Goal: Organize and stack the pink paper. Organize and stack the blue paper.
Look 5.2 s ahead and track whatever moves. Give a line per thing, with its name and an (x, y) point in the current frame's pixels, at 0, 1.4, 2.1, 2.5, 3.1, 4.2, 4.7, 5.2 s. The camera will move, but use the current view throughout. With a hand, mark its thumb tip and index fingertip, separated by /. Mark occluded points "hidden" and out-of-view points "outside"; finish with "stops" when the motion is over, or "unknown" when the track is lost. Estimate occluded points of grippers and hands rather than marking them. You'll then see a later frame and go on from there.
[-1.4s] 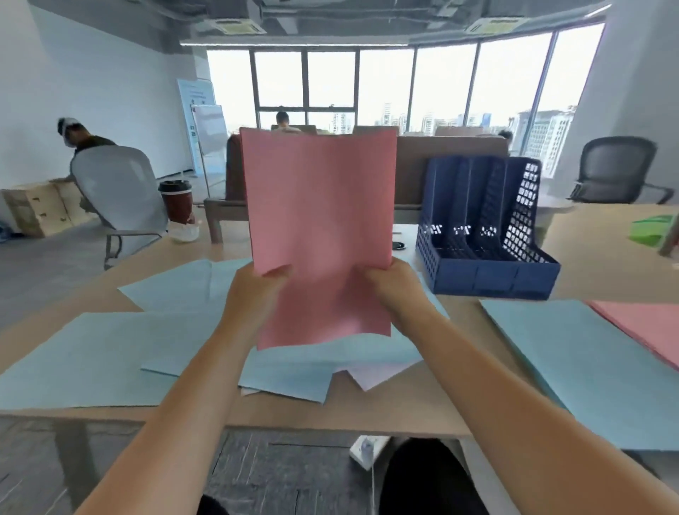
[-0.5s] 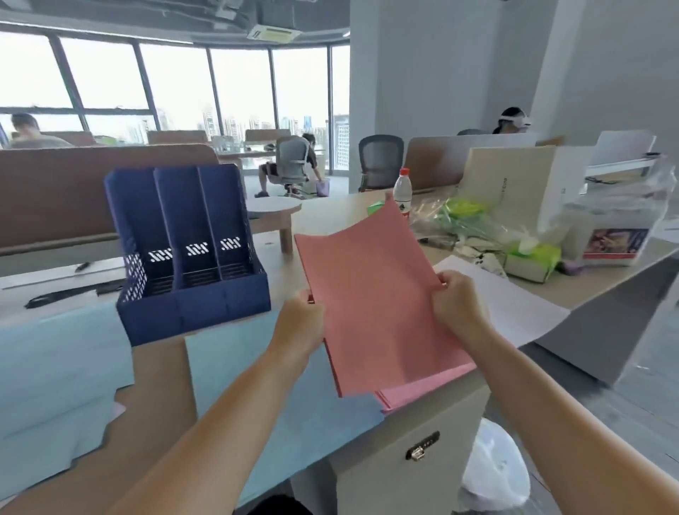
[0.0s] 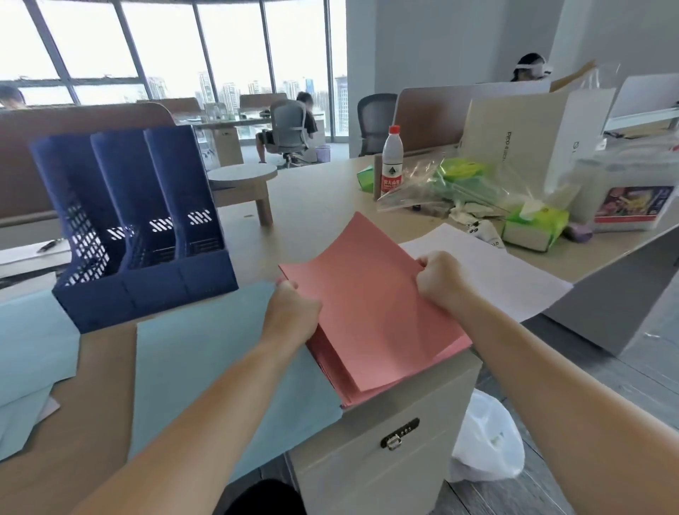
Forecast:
pink paper sheets: (371, 303) (165, 313) stops
blue paper sheets: (32, 356) (32, 356) outside outside outside outside outside (16, 383)
left hand: (313, 304)/(298, 288) outside outside outside outside outside outside outside
right hand: (421, 279)/(415, 286) outside outside outside outside outside outside (21, 382)/outside

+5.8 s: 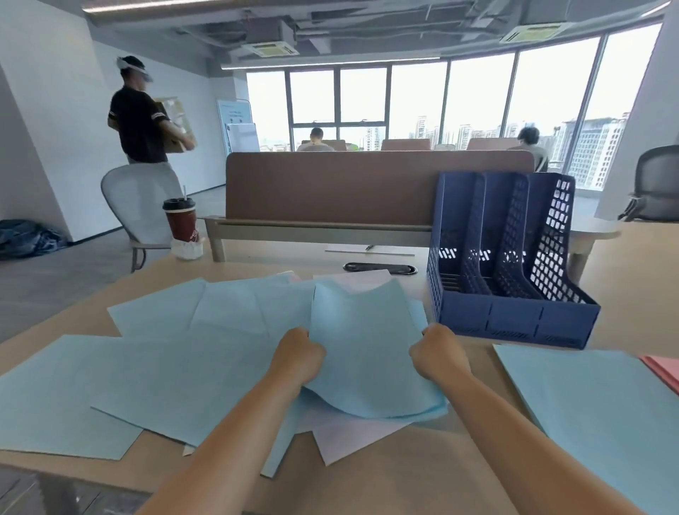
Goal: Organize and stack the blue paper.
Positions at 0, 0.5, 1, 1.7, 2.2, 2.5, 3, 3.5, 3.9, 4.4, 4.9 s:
blue paper sheets: (368, 348) (356, 345) (294, 331) (312, 320) (261, 327) (220, 352) (213, 387) (224, 387) (225, 333) (235, 322) (241, 322)
left hand: (312, 356)/(316, 354) (305, 353)/(310, 351) (243, 349)/(253, 343) (269, 329)/(275, 325) (207, 338)/(221, 325) (160, 370)/(167, 363) (139, 394)/(121, 392) (143, 388)/(146, 387) (143, 369)/(140, 369) (174, 330)/(177, 331) (184, 333)/(189, 328)
right hand: (425, 351)/(422, 349) (416, 349)/(409, 324) (346, 332)/(338, 328) (353, 309)/(355, 311) (308, 324)/(311, 326) (271, 341)/(265, 337) (244, 354)/(263, 346) (257, 359)/(278, 342) (278, 328)/(274, 324) (276, 313)/(275, 315) (283, 311)/(280, 310)

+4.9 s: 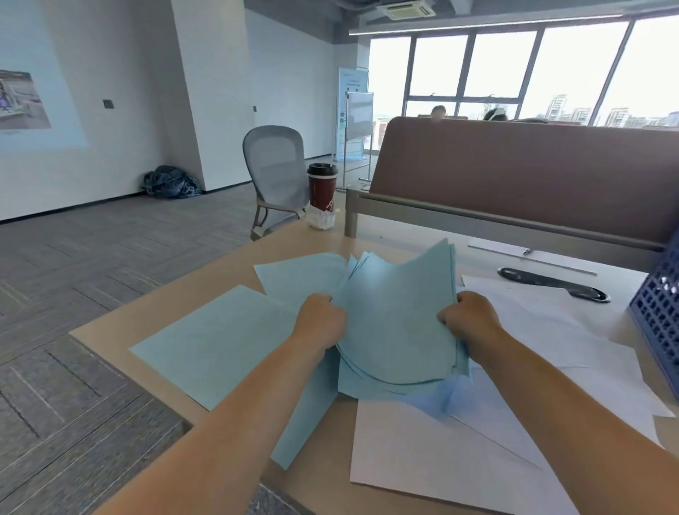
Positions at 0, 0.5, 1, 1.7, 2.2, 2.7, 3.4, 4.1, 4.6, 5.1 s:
blue paper sheets: (397, 321) (413, 343) (487, 362) (350, 364) (240, 377) (229, 382) (288, 285) (326, 344) (327, 344) (379, 226)
left hand: (337, 318)/(343, 314) (338, 333)/(336, 333) (395, 365)/(383, 386) (278, 358)/(278, 354) (162, 381)/(164, 391) (140, 398)/(152, 381) (218, 293)/(234, 271) (256, 316)/(259, 312) (269, 338)/(272, 332) (310, 233)/(316, 217)
right hand: (446, 319)/(441, 316) (481, 360)/(476, 352) (558, 402)/(543, 385) (415, 359)/(413, 363) (292, 340)/(297, 350) (284, 352)/(291, 356) (345, 279)/(348, 282) (369, 316)/(372, 317) (376, 327)/(373, 317) (434, 259)/(424, 246)

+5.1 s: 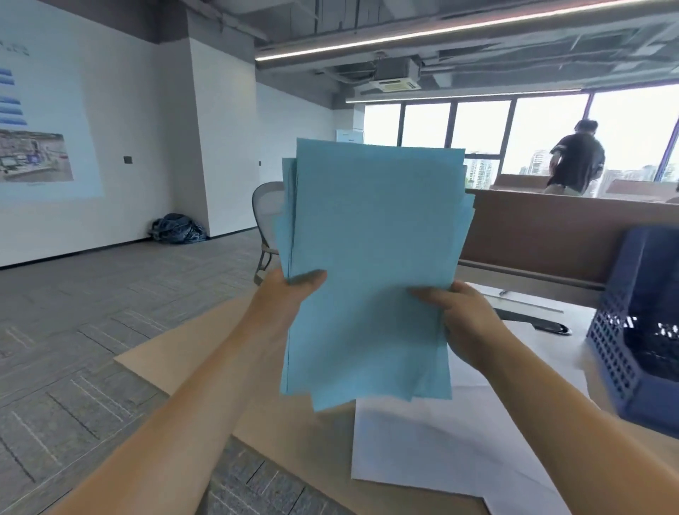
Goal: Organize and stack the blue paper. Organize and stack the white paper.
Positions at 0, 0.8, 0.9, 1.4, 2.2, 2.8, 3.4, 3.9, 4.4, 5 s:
blue paper sheets: (371, 271) (375, 318) (375, 307) (395, 291) outside outside outside stops
white paper sheets: (456, 419) (456, 419) (456, 419) (456, 419) (456, 419) (456, 419) (456, 419) (456, 419) (459, 406) (462, 399)
left hand: (323, 276)/(327, 264) (344, 325)/(347, 316) (345, 321)/(346, 314) (363, 324)/(363, 321) outside outside outside (558, 433)/(544, 412) (428, 384)/(410, 373) (406, 374)/(412, 386)
right hand: (411, 294)/(404, 285) (399, 339)/(394, 332) (402, 334)/(398, 329) (427, 333)/(426, 333) outside outside outside (584, 442)/(581, 420) (459, 375)/(490, 363) (496, 383)/(525, 387)

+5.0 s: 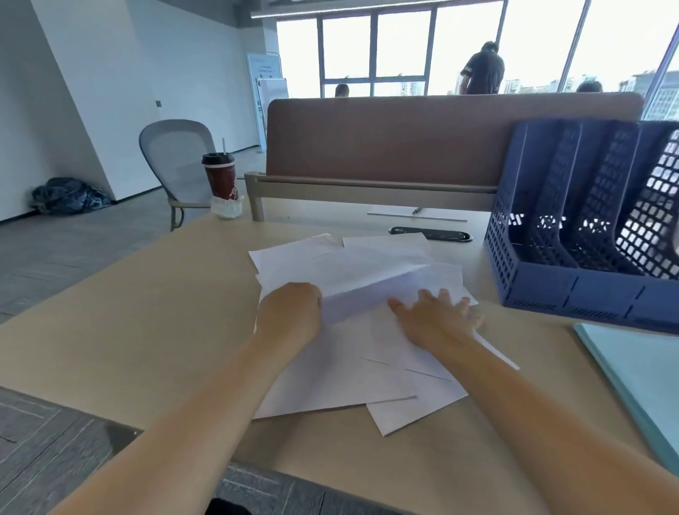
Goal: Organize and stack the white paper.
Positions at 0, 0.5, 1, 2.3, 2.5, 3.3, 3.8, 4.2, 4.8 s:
white paper sheets: (361, 319) (362, 316) (354, 316) (343, 325) (339, 331) (339, 319) (333, 298) (330, 296) (318, 307)
left hand: (303, 306)/(309, 317) (346, 296)/(338, 309) (303, 298)/(291, 304) (281, 321)/(283, 319) (284, 321)/(281, 318) (289, 316)/(292, 305) (281, 297)/(288, 288) (289, 294)/(281, 290) (274, 296)/(273, 294)
right hand: (392, 296)/(423, 294) (409, 292)/(432, 299) (384, 297)/(415, 303) (370, 316)/(393, 301) (360, 314)/(388, 297) (373, 311)/(389, 301) (386, 268)/(403, 269) (367, 273)/(386, 271) (356, 288)/(368, 284)

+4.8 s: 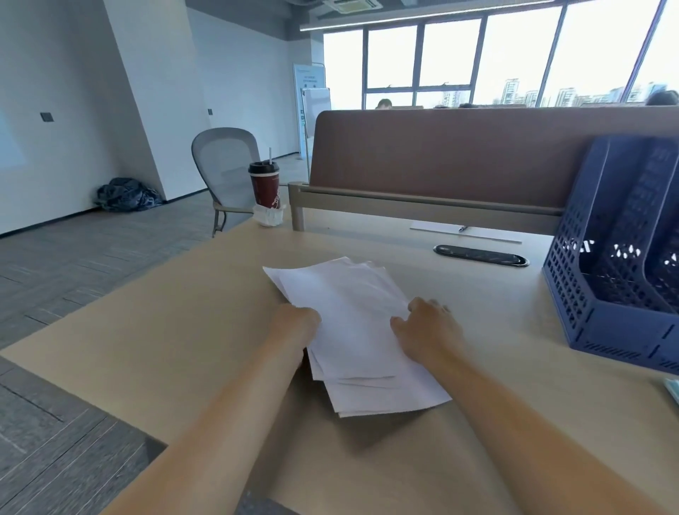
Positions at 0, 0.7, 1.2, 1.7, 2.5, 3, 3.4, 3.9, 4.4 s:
white paper sheets: (359, 331) (424, 230) (429, 240) (420, 283) (449, 282) (544, 253) outside hidden hidden
left hand: (312, 315)/(312, 313) (340, 241)/(353, 214) (368, 225)/(367, 209) (370, 257)/(369, 247) (419, 326)/(410, 319) (495, 307)/(493, 302) outside unknown
right hand: (400, 313)/(412, 309) (472, 243)/(476, 228) (494, 261)/(487, 246) (467, 282)/(463, 275) (477, 341)/(476, 343) (599, 313)/(583, 310) outside unknown

